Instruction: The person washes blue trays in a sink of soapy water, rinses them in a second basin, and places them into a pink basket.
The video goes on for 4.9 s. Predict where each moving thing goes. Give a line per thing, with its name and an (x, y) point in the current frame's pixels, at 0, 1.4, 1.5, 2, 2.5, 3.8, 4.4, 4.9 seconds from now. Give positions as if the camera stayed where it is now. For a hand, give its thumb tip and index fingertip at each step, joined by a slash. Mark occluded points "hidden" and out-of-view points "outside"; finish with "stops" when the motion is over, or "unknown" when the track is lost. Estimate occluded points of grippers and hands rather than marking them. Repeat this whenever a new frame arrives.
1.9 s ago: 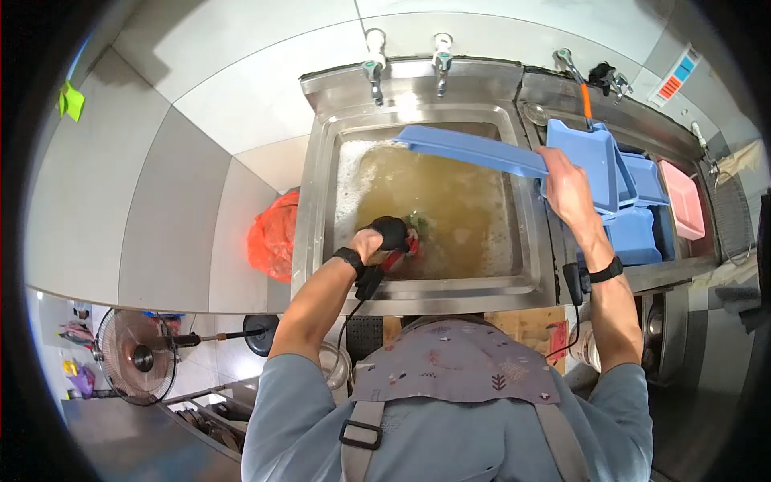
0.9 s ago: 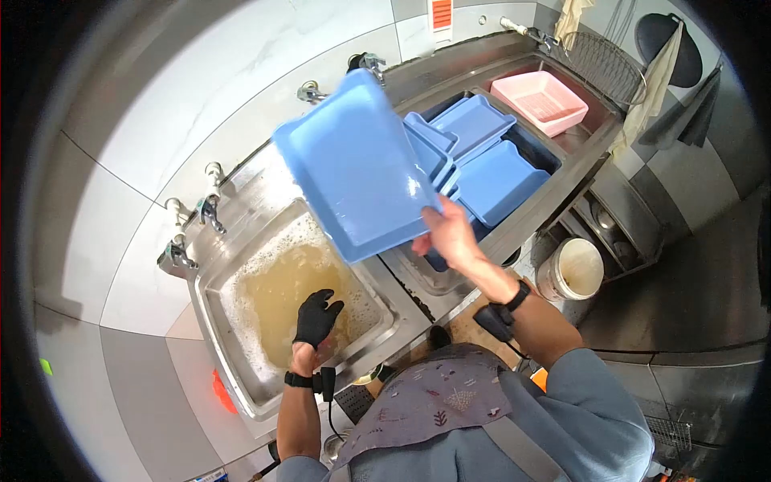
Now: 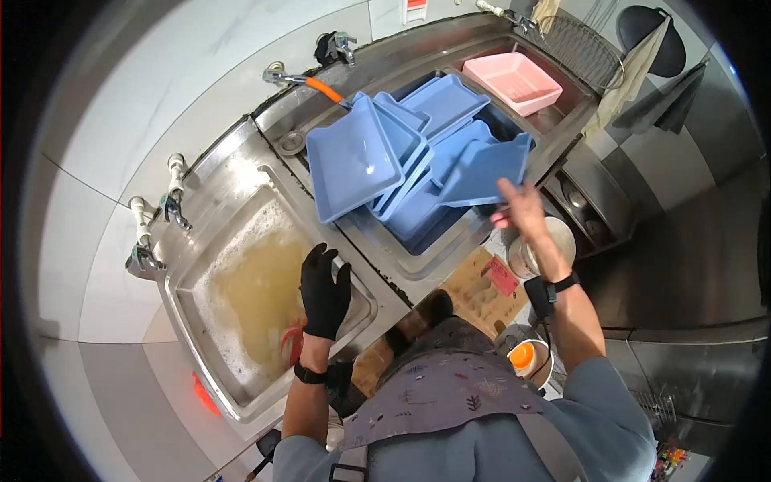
light blue plastic tray: (485, 172) (503, 148) (492, 152) (468, 162) (469, 163) (479, 154) (491, 132) (483, 158)
light blue plastic tray: (353, 159) (409, 77) (371, 108) (348, 151) (338, 170) stops
periwinkle blue plastic tray: hidden hidden hidden hidden hidden hidden (513, 154) (455, 141)
left hand: (344, 267)/(333, 253) (481, 108)/(467, 89) (443, 131)/(432, 114) (438, 148)/(426, 129) (451, 192)/(438, 197) (461, 189)/(460, 202) (467, 168)/(469, 184) (456, 202)/(458, 193)
right hand: (503, 182)/(507, 184) (540, 129)/(536, 120) (532, 142)/(526, 135) (492, 141)/(496, 140) (487, 146)/(491, 144) (505, 150)/(503, 143) (507, 108)/(503, 113) (493, 125)/(493, 133)

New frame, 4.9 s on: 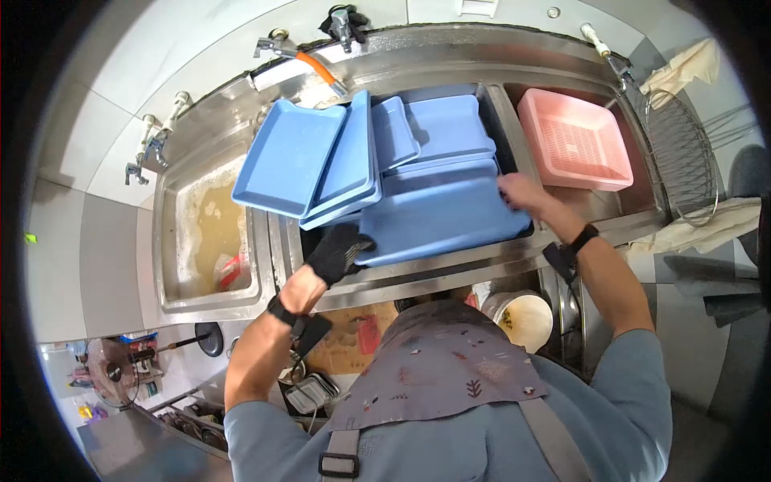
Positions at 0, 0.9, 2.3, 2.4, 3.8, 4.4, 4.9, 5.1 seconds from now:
light blue plastic tray: (441, 219) (417, 257) (399, 99) stops
periwinkle blue plastic tray: (443, 178) (513, 150) (350, 132) stops
blue plastic tray: hidden hidden (464, 192) (467, 192) (565, 139) (610, 130) (585, 148) (578, 140)
left hand: (361, 256)/(371, 248) (337, 287)/(341, 286) (343, 201)/(336, 198) (382, 227)/(377, 216) (472, 211)/(467, 202) (458, 248)/(456, 243) stops
right hand: (491, 184)/(493, 191) (555, 133)/(555, 127) (479, 207)/(481, 206) (486, 208)/(486, 207) (631, 152)/(619, 149) (658, 160)/(650, 155) (574, 160)/(573, 158) (569, 155)/(570, 152)

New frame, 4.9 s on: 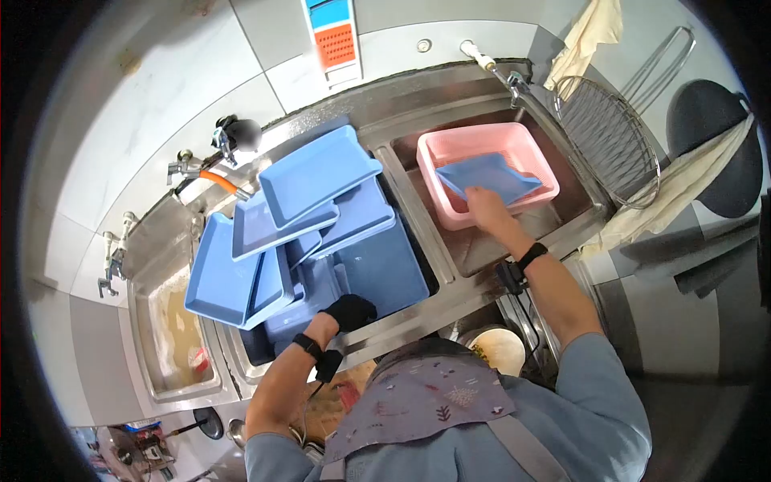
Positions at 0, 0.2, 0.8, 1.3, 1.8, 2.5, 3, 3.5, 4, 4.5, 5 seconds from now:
blue plastic tray: (381, 270) (381, 270) (377, 276) (369, 275) (379, 259) (337, 213) (492, 158) (483, 168) stops
blue plastic tray: hidden hidden hidden hidden hidden hidden (374, 277) (374, 277) (375, 276) (359, 272) (344, 253)
left hand: (368, 321)/(371, 317) (369, 321)/(368, 319) (346, 317)/(346, 304) (350, 325)/(348, 306) (357, 298)/(354, 286) (274, 231)/(274, 244) (355, 288)/(359, 278) (355, 319)/(355, 316) (351, 319)/(351, 318) (351, 319)/(350, 315) (342, 279)/(341, 264)
right hand: (470, 200)/(471, 197) (467, 194)/(469, 190) (397, 272)/(404, 267) (389, 266)/(393, 267) (371, 231)/(375, 230) (403, 204)/(394, 201) (528, 177)/(524, 167) (421, 189)/(427, 186) (415, 269)/(409, 267) (380, 249)/(387, 251) (352, 216)/(355, 220)

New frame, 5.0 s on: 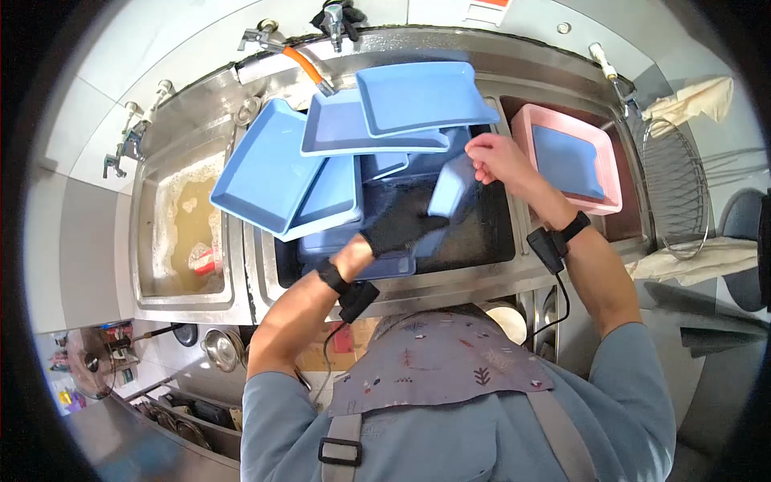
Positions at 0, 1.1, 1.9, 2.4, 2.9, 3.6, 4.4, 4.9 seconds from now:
blue plastic tray: (449, 190) (511, 173) (572, 176) (578, 164) (570, 166) stops
blue plastic tray: hidden hidden hidden hidden (383, 255) (423, 233) (425, 229) (439, 208)
left hand: (450, 218)/(449, 201) (533, 151)/(519, 97) (474, 234)/(477, 217) (440, 245)/(436, 227) (357, 267)/(350, 256) (377, 268)/(377, 247) (352, 258)/(346, 261) (451, 256)/(454, 242)
right hand: (473, 156)/(472, 160) (578, 190)/(576, 182) (581, 206)/(586, 201) (561, 192)/(564, 187) (417, 228)/(422, 228) (467, 227)/(469, 228) (466, 226)/(469, 229) (468, 204)/(476, 180)

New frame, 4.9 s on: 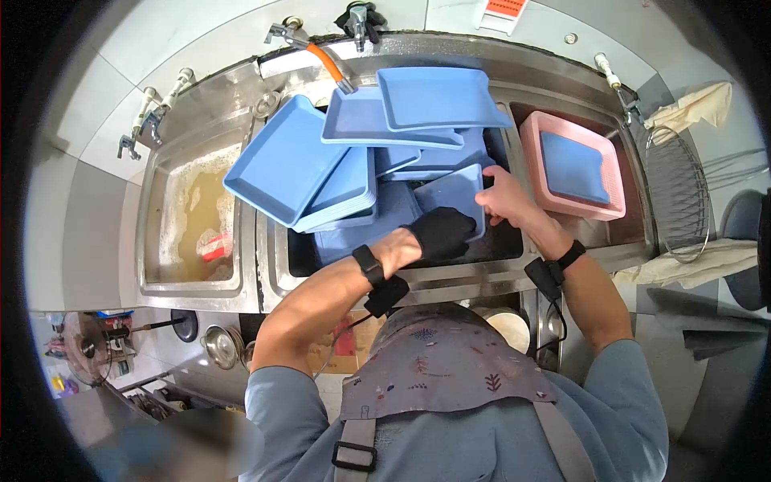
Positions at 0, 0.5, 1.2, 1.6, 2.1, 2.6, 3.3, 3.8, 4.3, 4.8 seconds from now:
blue plastic tray: (453, 200) (505, 189) (566, 151) (585, 150) (586, 166) (576, 166) stops
blue plastic tray: (367, 227) (367, 227) (367, 227) (367, 227) (367, 227) (379, 238) (443, 221) (474, 226) (463, 186) (499, 175)
left hand: (463, 248)/(466, 235) (486, 181)/(481, 170) (498, 145)/(495, 137) (449, 232)/(447, 225) (411, 246)/(410, 239) unknown
right hand: (480, 199)/(487, 178) (545, 164)/(554, 121) (610, 173)/(612, 157) (597, 180)/(602, 177) (563, 177)/(559, 174) (422, 218)/(426, 226) (470, 219)/(472, 223) (492, 182)/(492, 201) (508, 184)/(505, 189) (569, 182)/(559, 165)

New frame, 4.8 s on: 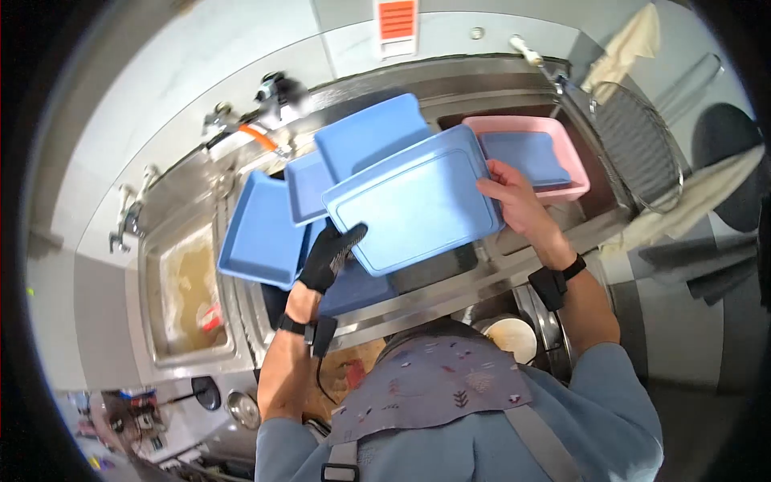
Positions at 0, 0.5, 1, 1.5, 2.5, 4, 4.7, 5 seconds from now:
blue plastic tray: (414, 200) (535, 143) (532, 154) (504, 165) stops
blue plastic tray: (355, 287) (355, 287) (355, 287) (355, 287) (384, 239) (393, 259) (378, 238) (390, 151)
left hand: (362, 228)/(363, 229) (393, 278)/(391, 265) (380, 288)/(378, 277) (360, 293)/(353, 291) (375, 282)/(372, 244) (350, 299)/(356, 277) (371, 292)/(372, 271) (370, 280)/(365, 259)
right hand: (482, 183)/(473, 169) (550, 147)/(548, 133) (506, 159)/(507, 156) (414, 182)/(415, 184) (396, 214)/(392, 212) (423, 218)/(421, 218) (411, 204)/(412, 202) (477, 139)/(464, 126)

